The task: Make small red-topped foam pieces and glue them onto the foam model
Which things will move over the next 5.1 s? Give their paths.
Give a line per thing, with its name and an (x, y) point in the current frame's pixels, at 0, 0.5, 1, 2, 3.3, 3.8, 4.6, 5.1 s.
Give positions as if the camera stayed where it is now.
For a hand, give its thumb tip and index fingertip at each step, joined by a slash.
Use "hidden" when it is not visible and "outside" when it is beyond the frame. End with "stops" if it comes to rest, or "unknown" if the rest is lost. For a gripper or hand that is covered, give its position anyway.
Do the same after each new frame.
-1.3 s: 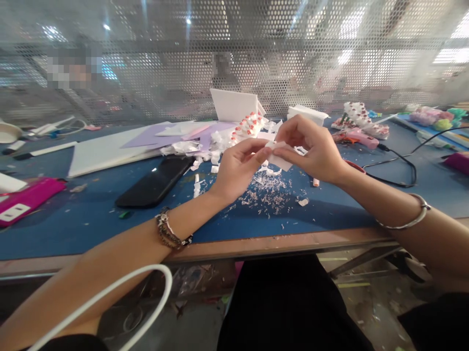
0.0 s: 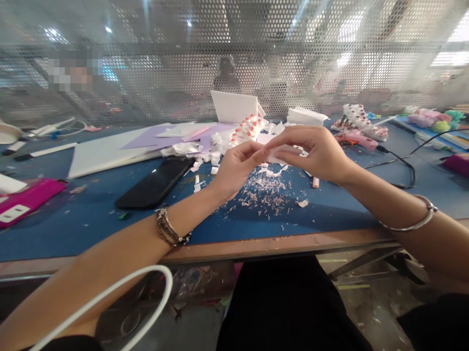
left hand: (267, 151)/(269, 155) (268, 151)/(270, 158) (269, 153)/(271, 161) (267, 149)/(267, 154) (270, 158)/(280, 157) (273, 159)/(277, 160) (270, 158)/(277, 153) (271, 159)/(276, 161)
right hand: (279, 153)/(267, 149) (281, 157)/(268, 155) (284, 154)/(276, 161) (278, 154)/(267, 150) (274, 158)/(282, 155) (278, 152)/(281, 155) (278, 161)/(274, 157) (275, 155)/(278, 155)

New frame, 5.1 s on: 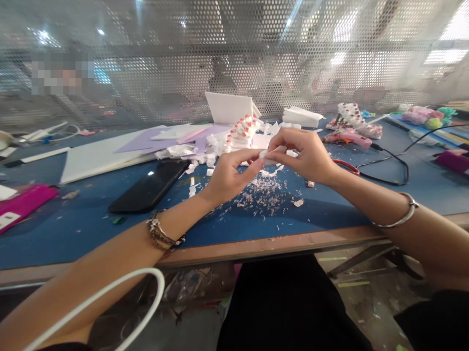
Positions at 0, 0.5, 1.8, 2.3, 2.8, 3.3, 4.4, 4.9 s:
left hand: (264, 160)/(270, 162) (260, 151)/(261, 169) (263, 156)/(267, 168) (265, 160)/(267, 142) (263, 155)/(271, 155) (266, 163)/(270, 149) (266, 165)/(268, 160) (261, 163)/(264, 156)
right hand: (267, 156)/(272, 155) (272, 157)/(264, 153) (270, 155)/(272, 156) (273, 156)/(273, 155) (269, 160)/(275, 157) (269, 159)/(274, 158) (319, 131)/(326, 134) unknown

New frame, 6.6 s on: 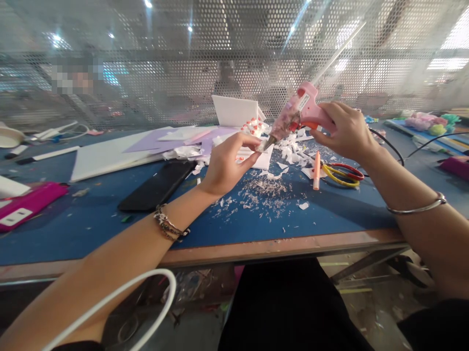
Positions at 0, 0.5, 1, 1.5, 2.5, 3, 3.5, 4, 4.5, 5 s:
small white foam piece: (261, 146) (261, 145) (263, 146) (267, 155) (269, 157) (272, 159) (270, 160) stops
pink hot glue gun: (300, 111) (300, 112) (333, 108) (355, 141) (361, 144) stops
left hand: (258, 153)/(259, 146) (256, 153)/(256, 145) (257, 154)/(257, 144) (263, 160)/(264, 154) (269, 165)/(268, 157) (270, 166)/(270, 159) (272, 168)/(272, 160) (272, 169)/(271, 151) (270, 172)/(274, 143) (270, 170)/(275, 146)
right hand: (312, 130)/(313, 110) (312, 131)/(313, 112) (336, 125)/(345, 123) (345, 131)/(354, 138) (277, 163)/(276, 160) (282, 156)/(281, 156) (279, 160)/(278, 161) (276, 162)/(283, 162) (275, 163)/(278, 164) (274, 166)/(278, 165)

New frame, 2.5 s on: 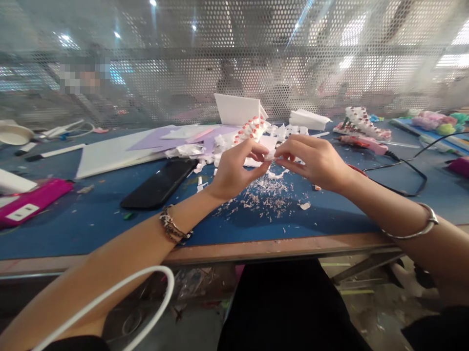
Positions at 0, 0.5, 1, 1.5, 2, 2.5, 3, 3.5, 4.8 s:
small white foam piece: (270, 156) (273, 158) (271, 159) (272, 159) (274, 163) (273, 162) (276, 164) (273, 157) (274, 159)
left hand: (270, 165)/(269, 156) (271, 166)/(271, 158) (273, 167)/(273, 159) (273, 168)/(272, 150) (271, 171)/(275, 142) (271, 170)/(276, 145) (274, 172)/(277, 152) (275, 165)/(274, 156) (274, 159)/(272, 153)

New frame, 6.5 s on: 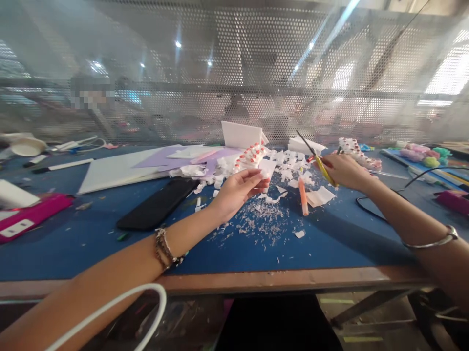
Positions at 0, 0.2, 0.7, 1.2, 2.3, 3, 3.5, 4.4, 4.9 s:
small white foam piece: (265, 175) (263, 167) (278, 151) (283, 167) (280, 168) (277, 168) (276, 214) stops
scissors with yellow and red handles: (319, 162) (315, 157) (309, 182) (305, 190) (301, 190) (316, 168) (336, 190) (338, 192) (340, 193)
orange marker pen: (303, 196) (303, 196) (303, 196) (303, 196) (303, 196) (303, 196) (303, 196) (323, 191) (306, 176)
left hand: (263, 175)/(263, 174) (261, 171)/(261, 167) (277, 156)/(275, 154) (286, 169)/(283, 168) (285, 172)/(278, 169) (281, 171)/(276, 166) (278, 218)/(278, 220) (269, 207)/(266, 212) (262, 228)/(278, 221)
right hand: (318, 164)/(329, 172) (310, 164)/(316, 174) (300, 194)/(309, 188) (293, 201)/(304, 194) (291, 196)/(307, 203) (310, 174)/(321, 182) (326, 178)/(325, 181) (300, 187)/(297, 184) (279, 190)/(285, 190)

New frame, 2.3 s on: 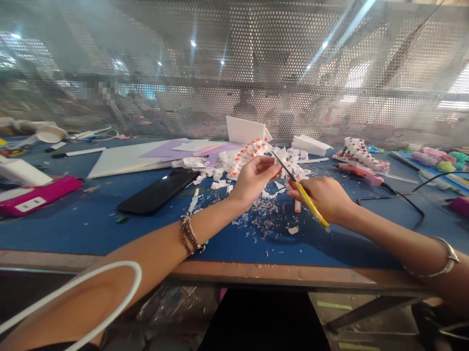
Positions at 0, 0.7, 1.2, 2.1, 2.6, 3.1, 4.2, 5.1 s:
small white foam piece: (277, 163) (274, 162) (271, 210) (272, 212) (272, 211) (270, 206) stops
scissors with yellow and red handles: (298, 186) (317, 166) (336, 190) (339, 192) stops
orange marker pen: (298, 200) (298, 200) (298, 200) (319, 188) (304, 171) (299, 169) (297, 165) (300, 172)
left hand: (282, 166)/(275, 163) (278, 166)/(274, 160) (273, 213)/(272, 215) (264, 202)/(261, 206) (255, 222)/(272, 217) (256, 219)/(269, 214) stops
right hand: (287, 192)/(305, 201) (309, 172)/(321, 181) (327, 176)/(326, 180) (297, 183)/(295, 180) (275, 184)/(281, 185) (267, 197)/(280, 195) (270, 193)/(282, 192) (269, 200)/(282, 196)

